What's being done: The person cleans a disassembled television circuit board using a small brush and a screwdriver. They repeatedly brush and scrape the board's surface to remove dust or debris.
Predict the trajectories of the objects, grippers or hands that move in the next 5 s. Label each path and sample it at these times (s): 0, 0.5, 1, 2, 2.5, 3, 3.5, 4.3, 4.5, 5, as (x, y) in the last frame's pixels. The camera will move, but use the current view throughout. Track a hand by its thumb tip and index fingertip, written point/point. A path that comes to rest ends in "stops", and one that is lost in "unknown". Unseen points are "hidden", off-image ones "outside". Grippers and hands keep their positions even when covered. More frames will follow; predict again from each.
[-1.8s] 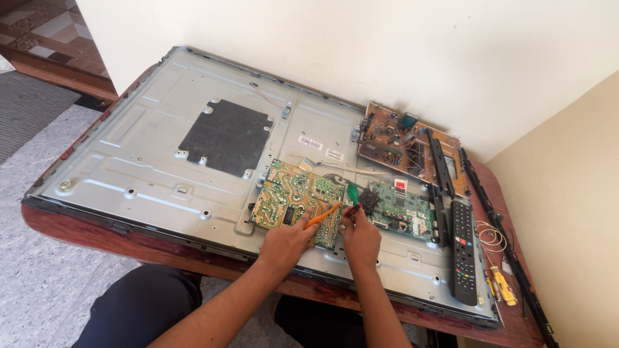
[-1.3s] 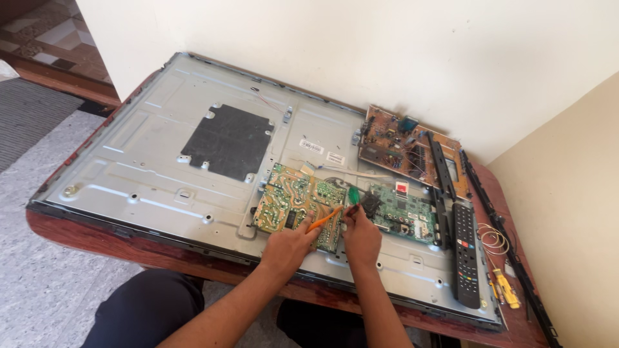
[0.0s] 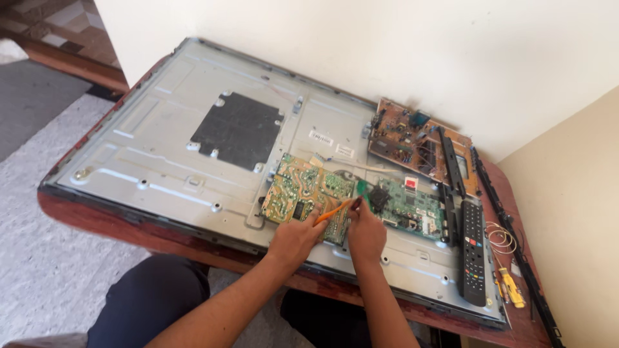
orange toothbrush: (332, 213) (324, 192) (329, 220) (333, 203) (335, 212) stops
dark red-handled screwdriver: (356, 204) (409, 196) (409, 198) (373, 232) (359, 227) (362, 227) stops
left hand: (322, 241)/(328, 220) (303, 223)/(318, 196) (306, 249)/(326, 219) (323, 228)/(333, 213) (336, 240)/(331, 222) (334, 243)/(333, 221) (331, 242)/(332, 218) stops
right hand: (352, 213)/(355, 208) (388, 202)/(392, 197) (389, 205)/(392, 199) (358, 237)/(362, 230) (351, 234)/(353, 227) (353, 233)/(355, 228) (355, 235)/(355, 228) (357, 230)/(356, 223) stops

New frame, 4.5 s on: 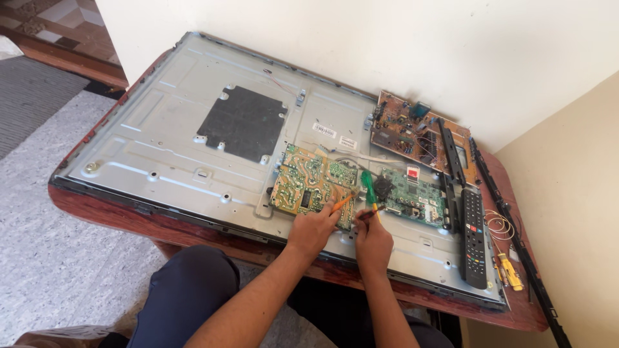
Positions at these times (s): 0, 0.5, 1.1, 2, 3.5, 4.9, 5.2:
orange toothbrush: (340, 204) (340, 204) (341, 203) (340, 202) (342, 243) (320, 176) (331, 189)
dark red-handled screwdriver: (368, 215) (364, 212) (366, 213) (365, 212) (439, 208) (395, 206) (359, 210)
left hand: (335, 230)/(335, 210) (335, 229)/(336, 212) (336, 228)/(337, 210) (335, 228)/(335, 208) (324, 245)/(328, 242) (307, 210)/(322, 202) (327, 229)/(321, 203)
right hand: (359, 217)/(359, 213) (359, 218)/(360, 213) (359, 218)/(359, 214) (358, 219)/(359, 214) (415, 204)/(419, 202) (376, 208)/(377, 207) (345, 217)/(349, 212)

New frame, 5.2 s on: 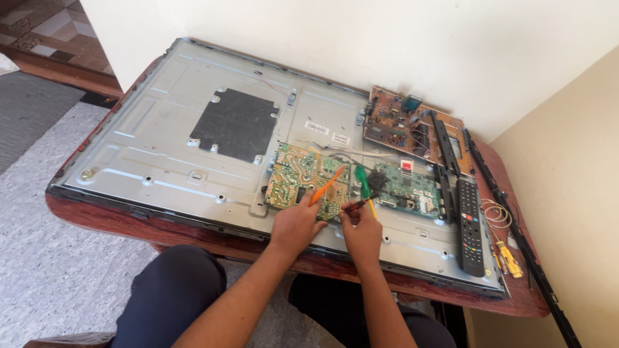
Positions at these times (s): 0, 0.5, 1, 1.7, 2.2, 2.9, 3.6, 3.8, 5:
orange toothbrush: (326, 187) (327, 189) (331, 201) (340, 202) (335, 196) stops
dark red-handled screwdriver: (355, 206) (377, 204) (386, 202) (373, 205) (362, 195) (360, 193) stops
left hand: (324, 226)/(317, 201) (317, 224)/(319, 201) (304, 217)/(318, 209) (326, 247)/(330, 208) (331, 243)/(326, 201) stops
right hand: (341, 214)/(345, 208) (362, 209)/(365, 204) (368, 206)/(371, 201) (359, 209)/(358, 205) (354, 202)/(354, 199) stops

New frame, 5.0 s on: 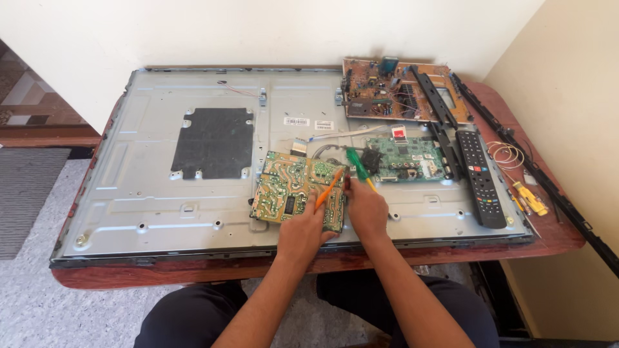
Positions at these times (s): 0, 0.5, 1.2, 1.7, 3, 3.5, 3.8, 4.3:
orange toothbrush: (328, 190) (331, 178) (329, 201) (347, 205) (327, 189) stops
dark red-handled screwdriver: (347, 184) (379, 166) (409, 156) (410, 158) (356, 174) stops
left hand: (335, 238)/(321, 200) (311, 204)/(321, 180) (307, 219)/(322, 203) (322, 232)/(339, 205) (334, 237)/(329, 199) stops
right hand: (348, 189)/(349, 188) (359, 177)/(359, 172) (383, 163)/(383, 160) (382, 164)/(383, 161) (350, 180)/(349, 179) (348, 184)/(347, 181) stops

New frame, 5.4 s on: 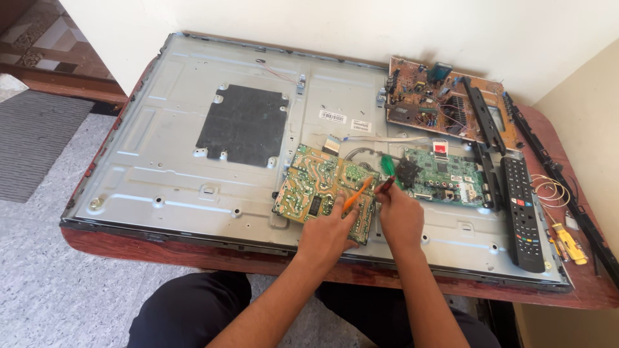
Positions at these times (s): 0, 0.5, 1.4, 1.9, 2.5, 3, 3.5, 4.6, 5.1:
orange toothbrush: (356, 196) (357, 195) (356, 196) (356, 195) (358, 196) (357, 197) (357, 197) (354, 186) (363, 219)
dark red-handled screwdriver: (386, 186) (385, 185) (384, 187) (384, 181) (385, 176) (386, 185) (388, 179) (464, 176) (461, 174)
left hand: (354, 248)/(356, 207) (354, 247)/(356, 207) (355, 247)/(356, 205) (356, 246)/(357, 206) (355, 247)/(356, 206) (355, 246)/(355, 205) (355, 247)/(356, 206) (328, 226)/(344, 196) (341, 236)/(360, 215)
right hand: (380, 192)/(379, 191) (381, 195)/(382, 194) (379, 193)/(378, 192) (380, 191)/(381, 192) (381, 191)/(380, 189) (378, 191)/(376, 190) (381, 189)/(380, 188) (435, 183)/(434, 181) (429, 183)/(429, 178)

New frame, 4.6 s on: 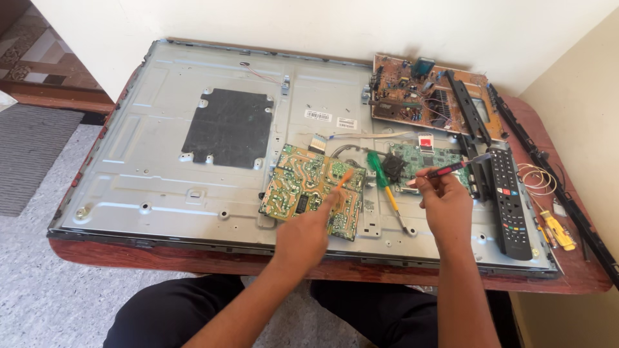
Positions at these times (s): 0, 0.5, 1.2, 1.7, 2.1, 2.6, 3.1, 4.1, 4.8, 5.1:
orange toothbrush: (340, 185) (351, 218) (340, 184) (340, 191) stops
dark red-handled screwdriver: (448, 170) (445, 169) (424, 171) (380, 178) (376, 178) (369, 173) (372, 179) (376, 181) stops
left hand: (316, 226)/(331, 196) (329, 236)/(348, 213) (320, 220)/(339, 200) (342, 248)/(333, 203) stops
right hand: (420, 179)/(419, 176) (414, 179)/(414, 174) (399, 185)/(404, 173) (372, 189)/(372, 181) (369, 187)/(368, 181) (365, 184)/(367, 182) (364, 184)/(365, 180) (368, 190)/(368, 184) stops

